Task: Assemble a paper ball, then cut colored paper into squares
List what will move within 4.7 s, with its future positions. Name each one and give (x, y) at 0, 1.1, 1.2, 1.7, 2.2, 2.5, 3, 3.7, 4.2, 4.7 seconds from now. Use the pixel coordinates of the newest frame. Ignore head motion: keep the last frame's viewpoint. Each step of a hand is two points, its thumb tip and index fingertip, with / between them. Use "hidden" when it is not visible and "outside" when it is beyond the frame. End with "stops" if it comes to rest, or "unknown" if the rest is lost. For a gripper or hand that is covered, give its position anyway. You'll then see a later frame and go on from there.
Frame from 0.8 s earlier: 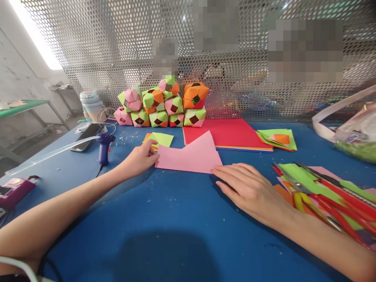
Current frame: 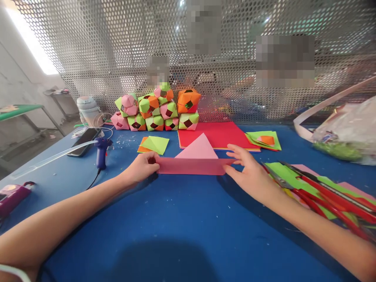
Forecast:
pink paper sheet: (197, 159) (189, 177) (190, 178) (188, 180) (191, 179) (193, 176) stops
red utility knife: (334, 193) (332, 180) (326, 179) (287, 192) (262, 207) (264, 212) (264, 212) (264, 213) (263, 215) (263, 218)
left hand: (158, 169)/(160, 166) (184, 172)/(178, 173) (185, 172)/(179, 173) (183, 173)/(178, 175) (184, 177)/(193, 165) (185, 194)/(198, 190) (185, 194)/(197, 190) unknown
right hand: (224, 164)/(225, 146) (326, 184)/(327, 187) (319, 181)/(324, 184) (294, 198)/(280, 185) (268, 212)/(251, 200) (270, 216)/(253, 204) (267, 217)/(251, 206) (268, 220)/(250, 208) (268, 221)/(249, 209) (266, 223)/(248, 210)

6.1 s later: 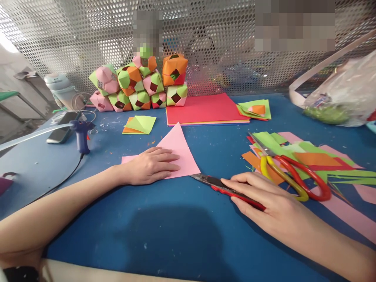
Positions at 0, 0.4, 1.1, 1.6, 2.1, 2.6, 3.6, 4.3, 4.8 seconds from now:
pink paper sheet: (176, 154) (176, 154) (176, 156) (174, 156) (175, 157) (176, 158) (168, 162) stops
red utility knife: (229, 191) (228, 193) (223, 196) (217, 198) (211, 198) (209, 201) (202, 202) (201, 205) (197, 205)
left hand: (170, 175)/(179, 171) (170, 175)/(180, 171) (170, 176)/(180, 172) (170, 176)/(180, 172) (171, 176)/(180, 172) (171, 176)/(181, 173) (152, 175)/(164, 170) stops
right hand: (235, 195)/(220, 183) (233, 197)/(218, 184) (228, 200)/(213, 188) (223, 202)/(208, 190) (219, 204)/(204, 192) (216, 206)/(201, 194) (210, 210)/(198, 200) (211, 216)/(195, 204) (207, 218)/(193, 205)

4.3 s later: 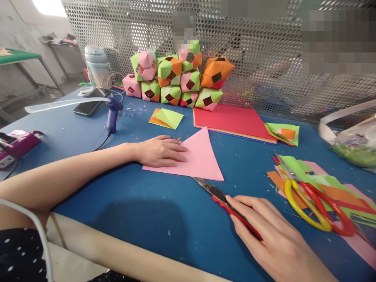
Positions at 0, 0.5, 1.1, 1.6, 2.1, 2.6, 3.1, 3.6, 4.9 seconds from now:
red utility knife: (227, 205) (223, 204) (217, 204) (207, 203) (201, 201) (191, 198) (183, 195) (175, 194) (168, 195)
right hand: (236, 217)/(220, 203) (232, 218)/(219, 203) (227, 218)/(212, 202) (219, 213)/(206, 198) (211, 210)/(195, 198) (200, 206)/(187, 194) (191, 202)/(179, 190) (183, 199)/(170, 187) (178, 203)/(165, 190)

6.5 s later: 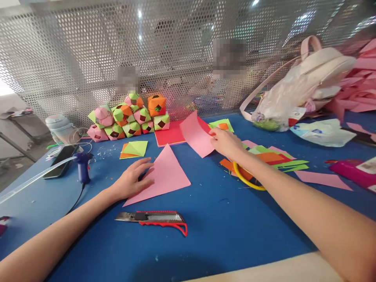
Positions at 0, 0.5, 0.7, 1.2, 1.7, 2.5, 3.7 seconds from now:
pink paper sheet: (164, 175) (164, 174) (165, 173) (165, 178) (163, 179) (170, 166) (165, 176)
pink paper strip: (197, 134) (201, 137) (209, 139) stops
left hand: (153, 180)/(155, 167) (157, 195)/(159, 174) (156, 191)/(159, 171) (158, 192)/(159, 161) (148, 171)/(148, 159) (148, 163)/(139, 150) (139, 169)/(142, 167)
right hand: (210, 139)/(207, 137) (206, 143)/(204, 144) (183, 160)/(182, 161) (176, 150)/(165, 148) (178, 161)/(178, 144) (183, 157)/(185, 148) (191, 175)/(183, 177)

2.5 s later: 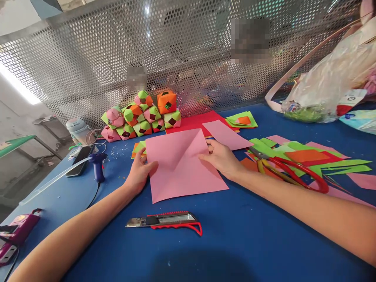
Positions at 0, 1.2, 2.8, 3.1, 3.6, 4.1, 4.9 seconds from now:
pink paper sheet: (182, 166) (177, 176) (179, 171) stops
left hand: (159, 163)/(150, 149) (150, 168)/(153, 167) (153, 185)/(153, 191) (151, 187)/(150, 194) (151, 190)/(149, 196) stops
right hand: (196, 157)/(198, 146) (205, 176)/(197, 178) (206, 168)/(204, 177) (210, 174)/(210, 183) (217, 175)/(214, 184) (220, 176)/(217, 187) (225, 172)/(219, 187)

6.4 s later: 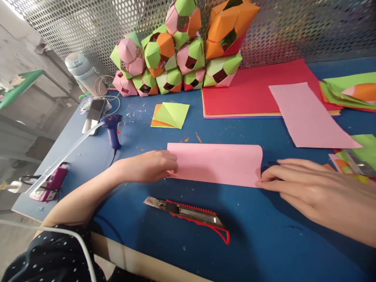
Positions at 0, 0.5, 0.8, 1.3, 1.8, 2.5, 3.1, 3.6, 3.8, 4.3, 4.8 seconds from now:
pink paper sheet: (214, 164) (214, 163) (213, 161) (209, 160) (209, 160) (206, 158) (212, 162) (209, 161) (207, 160) (207, 161) (207, 166)
left hand: (169, 172)/(174, 180) (165, 178)/(168, 185) (196, 197)/(199, 181) (241, 235)/(208, 190) (249, 251)/(248, 192) (251, 261)/(254, 191) (249, 262)/(257, 194) (245, 254)/(252, 191) (249, 255)/(251, 192) (248, 256)/(252, 194) (254, 262)/(251, 194)
right hand: (278, 187)/(257, 190) (279, 183)/(257, 190) (275, 183)/(257, 191) (275, 184)/(262, 193) (287, 190)/(262, 192) (188, 171)/(168, 167) (170, 175)/(156, 151) (201, 171)/(185, 144) (220, 170)/(203, 142) (233, 167)/(219, 135) (177, 161)/(163, 145)

